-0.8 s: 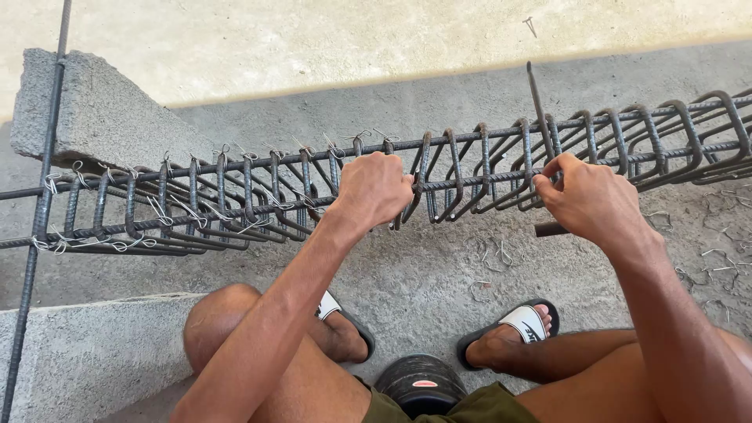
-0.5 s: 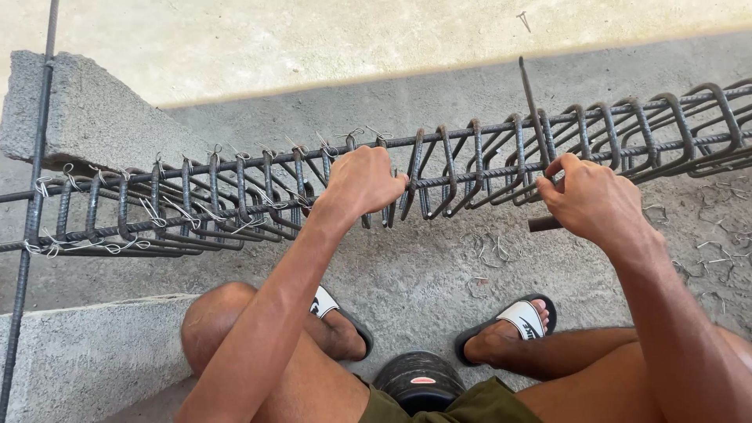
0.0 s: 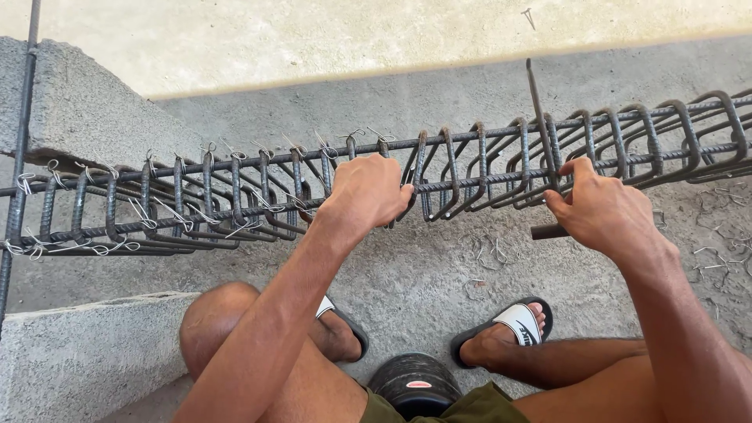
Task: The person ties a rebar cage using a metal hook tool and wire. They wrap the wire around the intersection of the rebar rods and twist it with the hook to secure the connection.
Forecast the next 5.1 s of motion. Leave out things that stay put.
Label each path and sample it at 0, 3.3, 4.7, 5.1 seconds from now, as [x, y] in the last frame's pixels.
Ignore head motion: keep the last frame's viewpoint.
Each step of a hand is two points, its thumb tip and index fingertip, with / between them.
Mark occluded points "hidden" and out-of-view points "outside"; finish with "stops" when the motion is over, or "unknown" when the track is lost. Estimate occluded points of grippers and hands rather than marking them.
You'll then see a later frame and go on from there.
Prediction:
T-handled metal hook tool: [550, 162] [550, 162] [555, 165] [571, 153]
left hand: [405, 189]/[380, 198] [398, 202]/[368, 209] [393, 193]/[380, 212] [410, 183]/[383, 208]
right hand: [550, 193]/[572, 174] [662, 371]/[676, 372] [547, 207]/[564, 155] [586, 185]/[591, 149]

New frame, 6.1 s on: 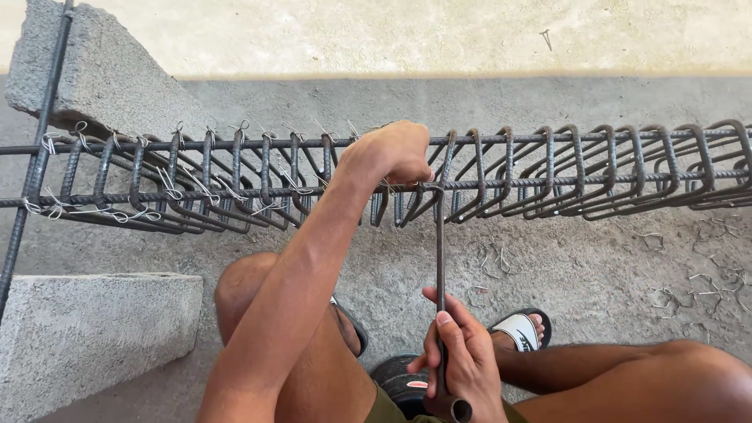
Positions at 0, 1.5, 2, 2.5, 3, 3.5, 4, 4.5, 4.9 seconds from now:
T-handled metal hook tool: [441, 296] [401, 279] [400, 273] [398, 270] [408, 282] [423, 287] [438, 278] [436, 284] [452, 285]
thin silver tie wire: [430, 187] [430, 176] [425, 176] [427, 175] [418, 172] stops
left hand: [419, 179]/[407, 181] [436, 172]/[417, 168] [441, 174]/[420, 169] [432, 171]/[415, 161] [427, 169]/[412, 162] [429, 177]/[421, 171] [423, 181]/[421, 176] [425, 175]/[419, 173] [420, 172]/[417, 173]
right hand: [444, 313]/[427, 290] [411, 285]/[395, 263] [406, 280]/[392, 257] [407, 278]/[388, 254] [401, 328]/[385, 279] [425, 360]/[407, 346] [445, 333]/[438, 343] [439, 346]/[441, 350] [461, 353]/[463, 357]

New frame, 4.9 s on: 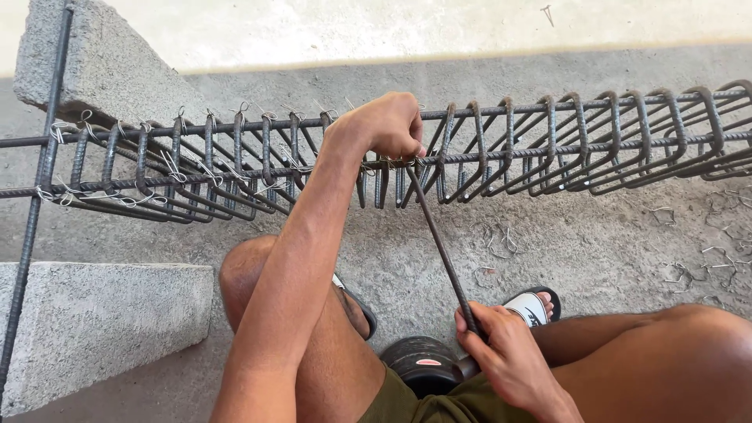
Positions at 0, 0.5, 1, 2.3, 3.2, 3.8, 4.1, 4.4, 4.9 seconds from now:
T-handled metal hook tool: [450, 268] [486, 269] [487, 262] [491, 263] [508, 254] [507, 248] [511, 242] [496, 251] [473, 260]
thin silver tie wire: [410, 163] [412, 170] [406, 171] [418, 173] [425, 177] [425, 172] stops
left hand: [415, 158]/[411, 160] [412, 160]/[408, 159] [406, 162]/[400, 162] [419, 170]/[410, 166] [421, 172]/[408, 173] [418, 169]/[410, 172] [408, 165]/[410, 176] [427, 155]/[414, 169] [421, 154]/[405, 163]
right hand: [462, 336]/[464, 340] [523, 327]/[512, 329] [533, 308]/[532, 316] [527, 319]/[496, 289] [531, 283]/[549, 294] [532, 282]/[543, 265] [539, 270]/[551, 262] [524, 279]/[529, 275] [487, 289]/[491, 287]

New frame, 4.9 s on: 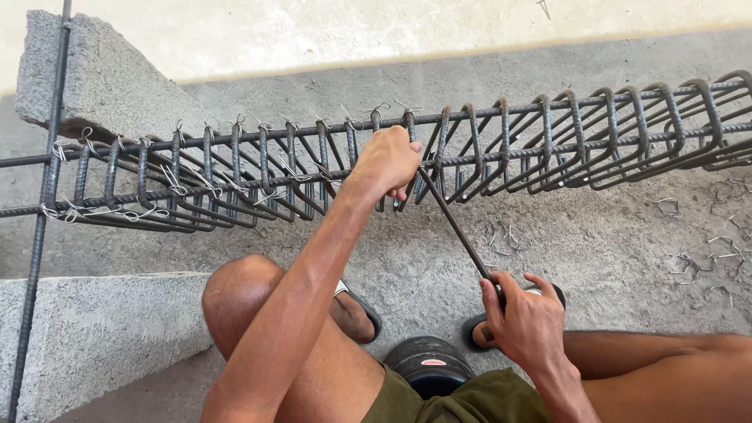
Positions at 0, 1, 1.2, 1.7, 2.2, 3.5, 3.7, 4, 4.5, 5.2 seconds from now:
T-handled metal hook tool: [472, 254] [453, 252] [443, 248] [435, 247] [431, 251] [467, 253] [472, 257] [497, 250] [561, 231] [508, 189]
left hand: [417, 148]/[403, 157] [416, 149]/[412, 165] [407, 150]/[404, 158] [401, 153]/[399, 156] [400, 154]/[400, 157] [397, 168]/[419, 162] [408, 166]/[421, 166] [412, 165]/[421, 163] [428, 175]/[440, 170] [389, 174]/[412, 166]
right hand: [487, 282]/[491, 280] [462, 282]/[460, 297] [450, 279]/[445, 297] [439, 276]/[432, 295] [435, 277]/[429, 294] [475, 292]/[476, 283] [477, 294]/[481, 284] [515, 280]/[522, 267] [584, 247]/[582, 236] [511, 220]/[496, 208]

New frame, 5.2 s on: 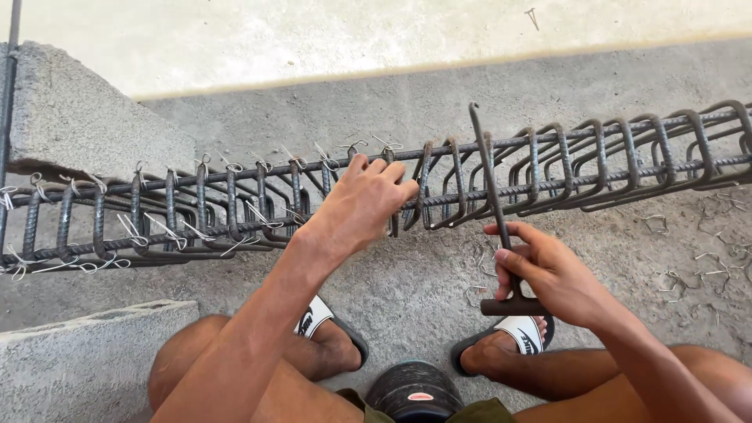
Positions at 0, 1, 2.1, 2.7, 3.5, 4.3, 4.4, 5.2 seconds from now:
T-handled metal hook tool: [499, 221] [435, 227] [400, 256] [433, 238] [428, 228] [426, 240] [416, 247] [450, 229]
left hand: [375, 203]/[399, 194] [359, 170]/[363, 161] [350, 167]/[349, 158] [350, 167]/[351, 163] [355, 169]/[352, 165] [368, 169]/[365, 164] [367, 169]/[365, 163] [361, 170]/[358, 167]
right hand: [503, 255]/[487, 239] [440, 250]/[433, 230] [403, 300]/[400, 266] [439, 263]/[428, 242] [425, 273]/[420, 251] [420, 281]/[417, 253] [412, 286]/[407, 258] [438, 269]/[433, 244]

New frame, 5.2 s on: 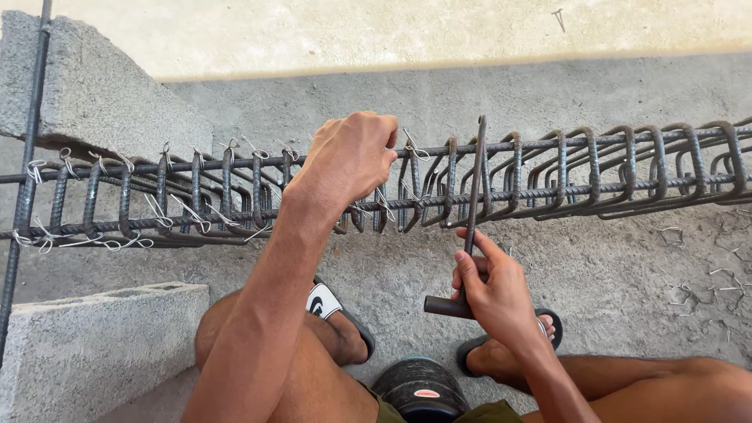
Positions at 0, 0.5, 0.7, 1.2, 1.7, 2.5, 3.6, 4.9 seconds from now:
T-handled metal hook tool: [472, 223] [470, 224] [442, 242] [455, 227] [459, 225] [471, 216] [529, 215] [646, 212]
left hand: [385, 158]/[382, 155] [389, 159]/[383, 159] [390, 159]/[383, 158] [385, 157]/[380, 156] [388, 160]/[383, 162] [386, 160]/[382, 162] [386, 132]/[384, 137] [264, 340]/[276, 352]
right hand: [458, 263]/[453, 238] [463, 260]/[451, 239] [439, 278]/[430, 254] [449, 271]/[443, 243] [460, 258]/[448, 237] [470, 247]/[460, 222] [521, 252]/[512, 226] [653, 271]/[647, 240]

